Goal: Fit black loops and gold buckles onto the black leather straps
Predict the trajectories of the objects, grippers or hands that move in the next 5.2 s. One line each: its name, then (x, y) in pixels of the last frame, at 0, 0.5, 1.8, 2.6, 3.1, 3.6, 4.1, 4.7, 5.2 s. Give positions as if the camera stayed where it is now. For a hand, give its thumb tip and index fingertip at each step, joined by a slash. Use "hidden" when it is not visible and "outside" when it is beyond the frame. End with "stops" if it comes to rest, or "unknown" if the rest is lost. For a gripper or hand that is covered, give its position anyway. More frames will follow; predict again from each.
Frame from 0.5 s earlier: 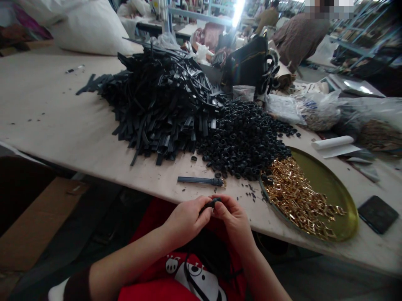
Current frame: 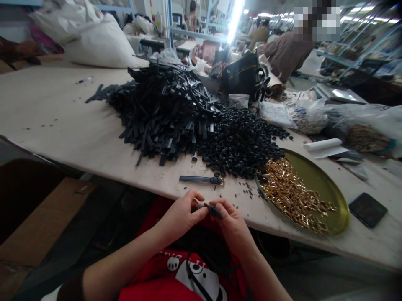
black leather strap with gold buckle: (204, 207) (194, 212) (206, 221) (207, 195) (196, 183) stops
black leather strap: hidden hidden hidden hidden hidden (202, 206) (196, 213) (193, 200) (200, 215)
small black loop: (214, 211) (205, 220) hidden hidden hidden hidden hidden hidden hidden
left hand: (207, 208)/(203, 201) (204, 210)/(203, 209) (210, 222)/(209, 216) (213, 198)/(207, 207) (175, 138)/(173, 139) (197, 220)/(194, 216) (195, 192)/(194, 191) (186, 193)/(187, 192) (194, 213)/(199, 208)
right hand: (219, 205)/(211, 204) (206, 216)/(210, 213) (214, 221)/(215, 225) (215, 192)/(212, 190) (213, 183)/(217, 177) (213, 188)/(214, 196) (209, 199)/(209, 202) (200, 218)/(198, 214) (208, 225)/(206, 221)

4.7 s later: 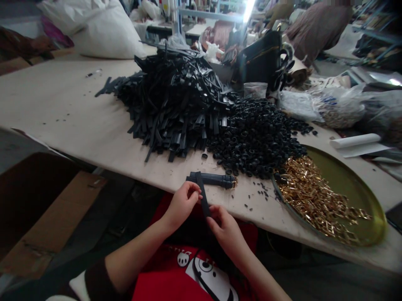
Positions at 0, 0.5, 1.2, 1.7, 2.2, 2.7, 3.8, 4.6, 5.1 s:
black leather strap: (204, 199) (213, 217) (211, 197) (211, 203) (216, 202) (217, 207) (226, 202) (217, 195) (220, 194)
small black loop: hidden hidden hidden (247, 180) (237, 192) (230, 205) hidden hidden hidden
left hand: (196, 191)/(198, 191) (206, 215)/(211, 210) (222, 188)/(223, 190) (218, 200)/(223, 197) (218, 204)/(220, 211) (220, 208)/(215, 218) (225, 203)/(220, 213) (228, 197)/(225, 202) (233, 201)/(232, 208)
right hand: (211, 218)/(209, 213) (221, 229)/(218, 223) (250, 177)/(249, 176) (244, 182)/(247, 184) (241, 190)/(241, 188) (231, 205)/(229, 199) (291, 172)/(293, 173) (229, 194)/(227, 200) (230, 195)/(226, 206)

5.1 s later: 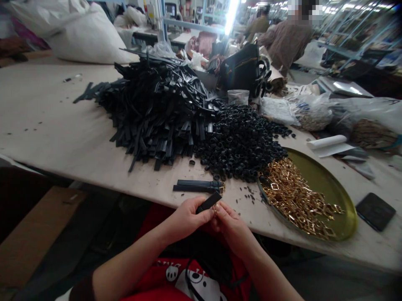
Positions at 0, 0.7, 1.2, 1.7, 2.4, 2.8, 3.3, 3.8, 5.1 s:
black leather strap: (205, 205) (201, 214) (202, 214) (203, 211) (201, 223) (201, 229) (206, 220) (208, 216) (176, 174)
gold buckle: (215, 209) (212, 214) (210, 218) (215, 204) (207, 217) (211, 220) (205, 221) (207, 218) hidden
left hand: (218, 211)/(218, 219) (208, 220)/(207, 223) (207, 218)/(203, 217) (203, 212)/(200, 222) (206, 228)/(208, 232) (206, 232)/(206, 238) (209, 223)/(206, 230) (211, 221)/(208, 226) (178, 174)/(181, 181)
right hand: (216, 205)/(213, 215) (208, 226)/(201, 220) (208, 223)/(204, 214) (217, 205)/(217, 201) (210, 218)/(211, 219) (214, 220)/(214, 225) (214, 211)/(212, 222) (216, 206)/(214, 217) (187, 162)/(188, 166)

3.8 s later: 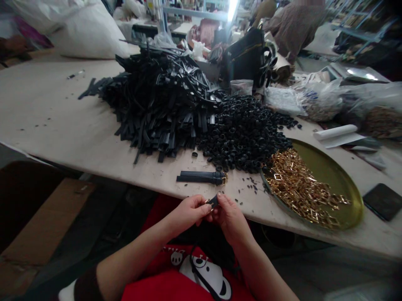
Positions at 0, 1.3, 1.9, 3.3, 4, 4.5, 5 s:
black leather strap: (210, 203) (173, 158) (188, 197) (202, 193) (210, 237) (209, 236) (207, 227)
small black loop: (195, 155) (189, 153) (205, 186) (209, 199) (214, 232) hidden hidden
gold buckle: (209, 205) hidden hidden (222, 196) (229, 231) (229, 236) (228, 236)
left hand: (213, 207)/(210, 212) (181, 163)/(183, 171) (197, 194)/(200, 202) (207, 202)/(209, 198) (213, 238)/(215, 230) (208, 235)/(202, 248) (207, 230)/(206, 243)
right hand: (218, 194)/(216, 205) (189, 153)/(190, 157) (208, 185)/(208, 190) (214, 194)/(217, 194) (216, 230)/(213, 233) (217, 232)/(213, 232) (214, 228)/(212, 231)

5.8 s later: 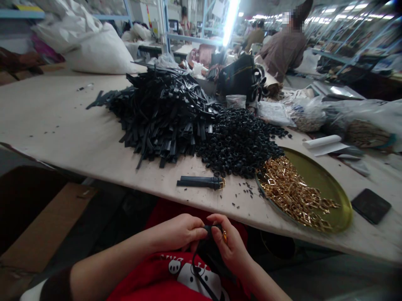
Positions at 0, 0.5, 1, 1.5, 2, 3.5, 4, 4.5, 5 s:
black leather strap: (206, 229) (206, 183) (196, 185) stops
black leather strap: hidden hidden hidden (191, 181) (199, 202) (199, 227) (212, 210) (207, 190) (210, 201)
left hand: (207, 233)/(202, 246) (205, 186)/(207, 178) (183, 152)/(179, 147) (182, 196)/(185, 187) (208, 197)/(207, 199) (204, 224)/(204, 232) (211, 214)/(209, 220) (210, 190)/(205, 202) (212, 200)/(208, 213)
right hand: (213, 229)/(207, 222) (219, 181)/(216, 179) (215, 179)/(215, 176) (223, 185)/(216, 184) (230, 179)/(228, 179) (220, 211)/(216, 208) (213, 211)/(214, 209) (264, 177)/(261, 176) (269, 176)/(271, 178)

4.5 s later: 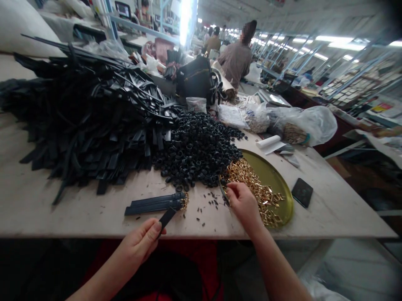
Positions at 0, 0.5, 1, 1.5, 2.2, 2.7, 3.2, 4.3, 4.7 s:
black leather strap: (163, 222) (164, 241) (167, 253) (172, 244) (167, 236) (158, 274) (166, 262) (166, 239) (162, 232)
gold buckle: hidden hidden hidden hidden (178, 241) (167, 263) (162, 267) hidden hidden
left hand: (165, 223)/(162, 237) (165, 243)/(165, 256) (168, 259)/(167, 270) (173, 246)/(171, 259) (177, 240)/(178, 240) (160, 283)/(167, 285) (165, 272)/(162, 279) (171, 242)/(175, 242) (166, 231)/(165, 239)
right hand: (226, 189)/(224, 188) (232, 184)/(233, 185) (224, 197)/(225, 198) (230, 183)/(232, 187) (176, 244)/(180, 237) (169, 266)/(170, 251) (171, 260)/(169, 270) (194, 201)/(192, 207) (192, 188)/(194, 191)

